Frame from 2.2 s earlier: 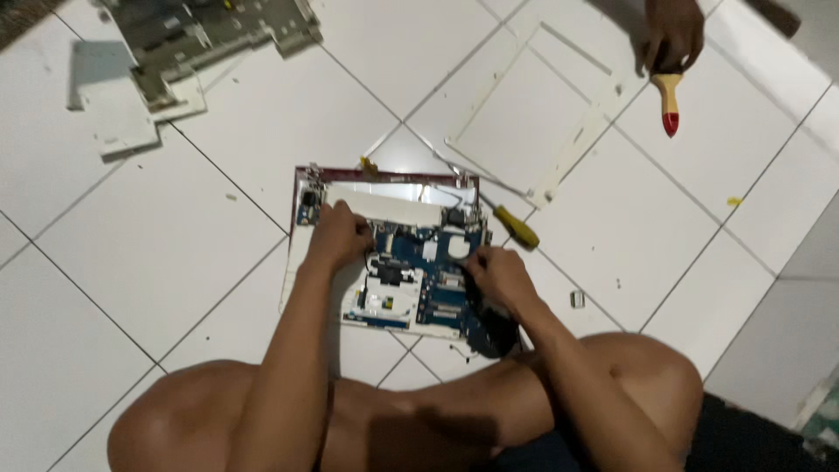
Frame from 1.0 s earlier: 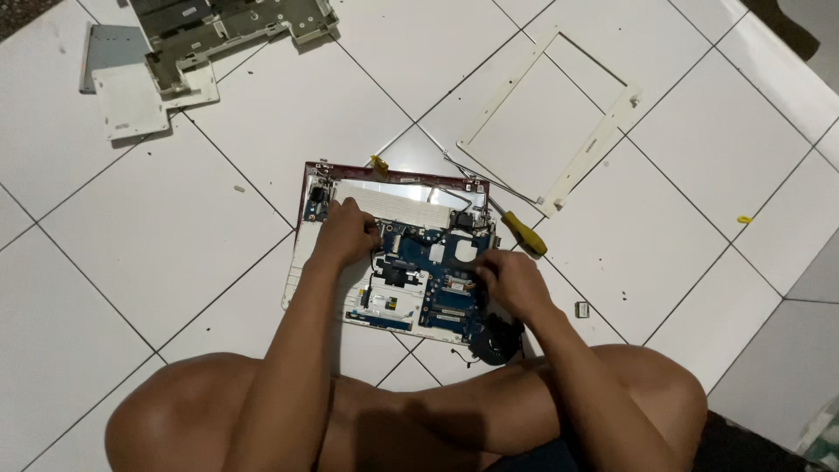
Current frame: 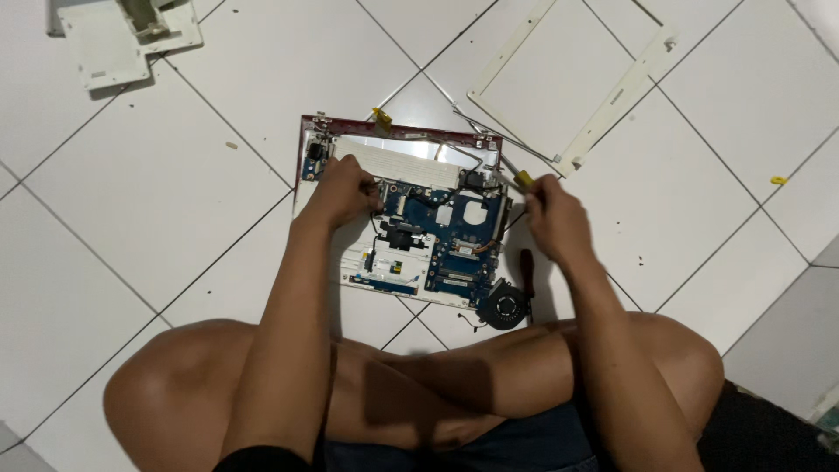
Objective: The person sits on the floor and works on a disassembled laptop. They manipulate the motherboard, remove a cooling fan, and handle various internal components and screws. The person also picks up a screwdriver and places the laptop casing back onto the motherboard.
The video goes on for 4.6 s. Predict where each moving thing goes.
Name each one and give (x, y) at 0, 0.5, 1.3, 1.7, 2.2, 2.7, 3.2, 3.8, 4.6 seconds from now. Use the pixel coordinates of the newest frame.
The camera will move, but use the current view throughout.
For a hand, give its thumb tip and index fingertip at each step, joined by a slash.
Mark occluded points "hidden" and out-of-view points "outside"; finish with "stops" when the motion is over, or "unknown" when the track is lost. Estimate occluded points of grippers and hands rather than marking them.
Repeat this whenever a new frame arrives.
left hand: (378, 199)/(372, 198) (365, 199)/(375, 180) (367, 203)/(375, 186) (369, 203)/(373, 183) (373, 205)/(374, 184) (384, 218)/(377, 186) (369, 202)/(374, 180) (382, 196)/(372, 182) (385, 200)/(371, 185)
right hand: (523, 202)/(523, 197) (517, 211)/(526, 195) (385, 225)/(390, 183) (388, 234)/(402, 184) (391, 232)/(405, 185) (389, 232)/(404, 177) (390, 236)/(403, 183) (393, 234)/(405, 181) (490, 216)/(510, 210)

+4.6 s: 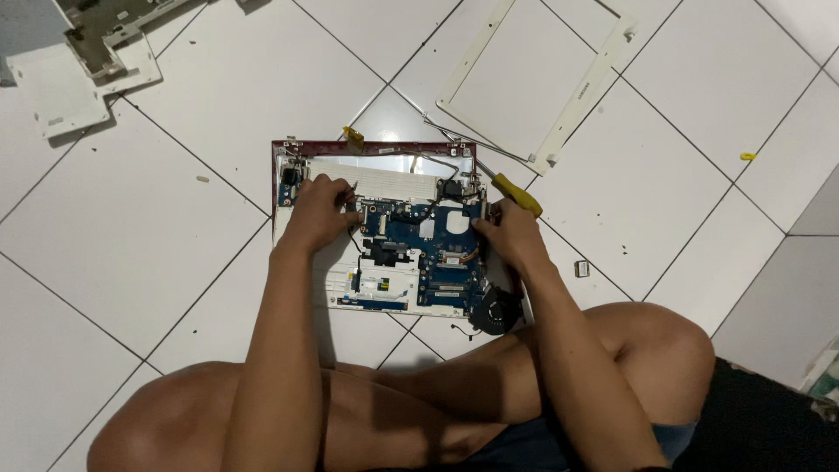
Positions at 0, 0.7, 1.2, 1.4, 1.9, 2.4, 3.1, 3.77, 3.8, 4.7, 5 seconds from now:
opened laptop base with blue motherboard: (389, 239) (384, 241) (378, 244) (380, 245) (377, 245) (382, 243) (395, 251) (386, 245) (387, 245) (393, 257) (393, 258)
left hand: (365, 218)/(350, 204) (361, 216)/(350, 201) (362, 217)/(353, 202) (362, 214)/(352, 202) (359, 214)/(349, 196) (358, 216)/(352, 196) (355, 222)/(353, 199) (347, 219)/(349, 212) (347, 219)/(348, 213) (363, 255)/(349, 212) (359, 243)/(353, 219)
right hand: (472, 223)/(491, 214) (459, 220)/(481, 186) (370, 241)/(371, 197) (368, 242)/(372, 197) (358, 230)/(363, 198) (364, 230)/(367, 197) (476, 288)/(471, 254) (526, 310)/(528, 283) (530, 308)/(532, 279) (504, 285)/(499, 264) (475, 258)/(470, 233)

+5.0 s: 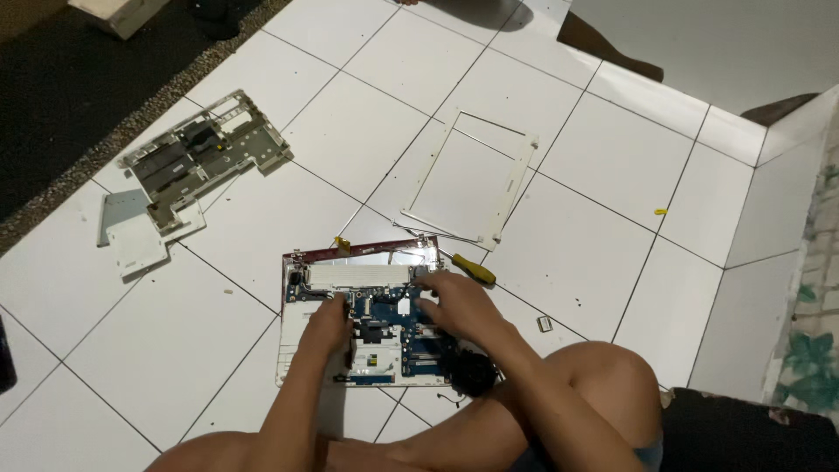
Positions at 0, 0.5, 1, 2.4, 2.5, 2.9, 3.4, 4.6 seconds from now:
left hand: (351, 321)/(345, 303) (343, 324)/(338, 311) (339, 331)/(331, 312) (343, 296)/(342, 296) (345, 297)/(343, 297) (344, 293)/(344, 293) (354, 293)/(353, 290) (353, 304)/(352, 291)
right hand: (420, 301)/(418, 285) (405, 314)/(399, 298) (405, 322)/(398, 307) (398, 319)/(393, 308) (399, 320)/(394, 308) (413, 318)/(412, 307) (418, 317)/(420, 299) (386, 303)/(387, 291)

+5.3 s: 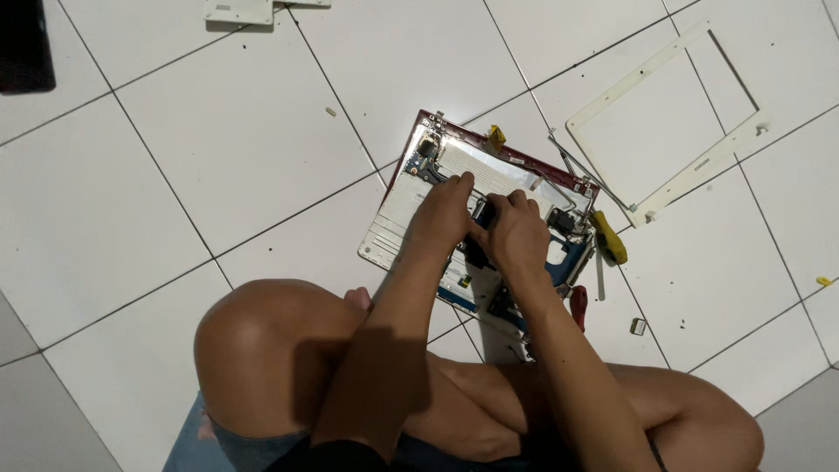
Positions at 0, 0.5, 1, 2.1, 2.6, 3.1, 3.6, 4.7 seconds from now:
left hand: (466, 216)/(471, 194) (464, 217)/(467, 199) (463, 213)/(469, 197) (466, 207)/(471, 195) (461, 205)/(457, 202) (459, 204)/(458, 205) (456, 204)/(452, 203) (450, 201)/(445, 199)
right hand: (465, 225)/(491, 202) (467, 229)/(490, 203) (485, 239)/(509, 204) (508, 216)/(506, 199) (624, 235)/(630, 224) (561, 261)/(573, 256) (565, 248)/(578, 242) (560, 247)/(574, 252)

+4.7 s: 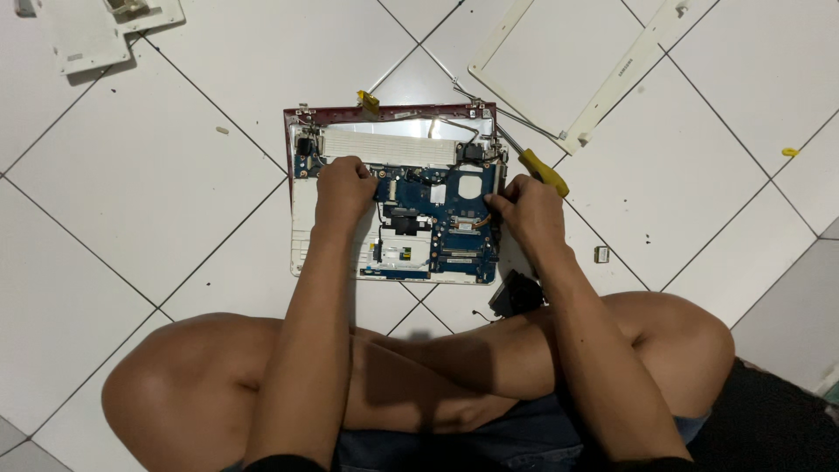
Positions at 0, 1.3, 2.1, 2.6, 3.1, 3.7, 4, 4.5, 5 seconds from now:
left hand: (374, 183)/(370, 183) (360, 192)/(371, 189) (370, 204)/(367, 194) (360, 205)/(361, 188) (357, 195)/(365, 190) (358, 197)/(366, 190) (355, 197)/(364, 189) (358, 198)/(366, 191) (357, 185)/(361, 184)
right hand: (489, 200)/(506, 200) (488, 196)/(495, 163) (415, 224)/(403, 201) (418, 212)/(415, 207) (419, 212)/(409, 207) (418, 211)/(409, 206) (417, 215)/(410, 208) stops

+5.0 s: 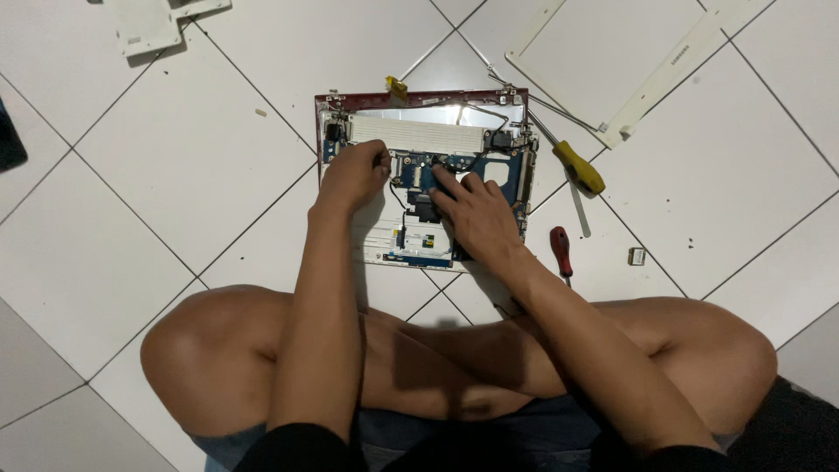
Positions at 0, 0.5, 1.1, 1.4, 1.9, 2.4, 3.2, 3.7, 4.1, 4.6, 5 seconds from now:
left hand: (383, 170)/(387, 169) (395, 184)/(397, 177) (391, 182)/(389, 182) (386, 178)/(386, 183) (390, 178)/(387, 183) (395, 190)/(389, 184) (399, 177)/(404, 156) (400, 177)/(402, 157) (396, 175)/(405, 158) (400, 170)/(407, 151) (395, 169)/(393, 157)
right hand: (438, 208)/(433, 198) (439, 214)/(418, 186) (439, 205)/(433, 189) (436, 199)/(435, 196) (440, 205)/(433, 196) (439, 204)/(428, 192) (506, 174)/(524, 163) (503, 175)/(526, 156) (511, 157)/(518, 166) stops

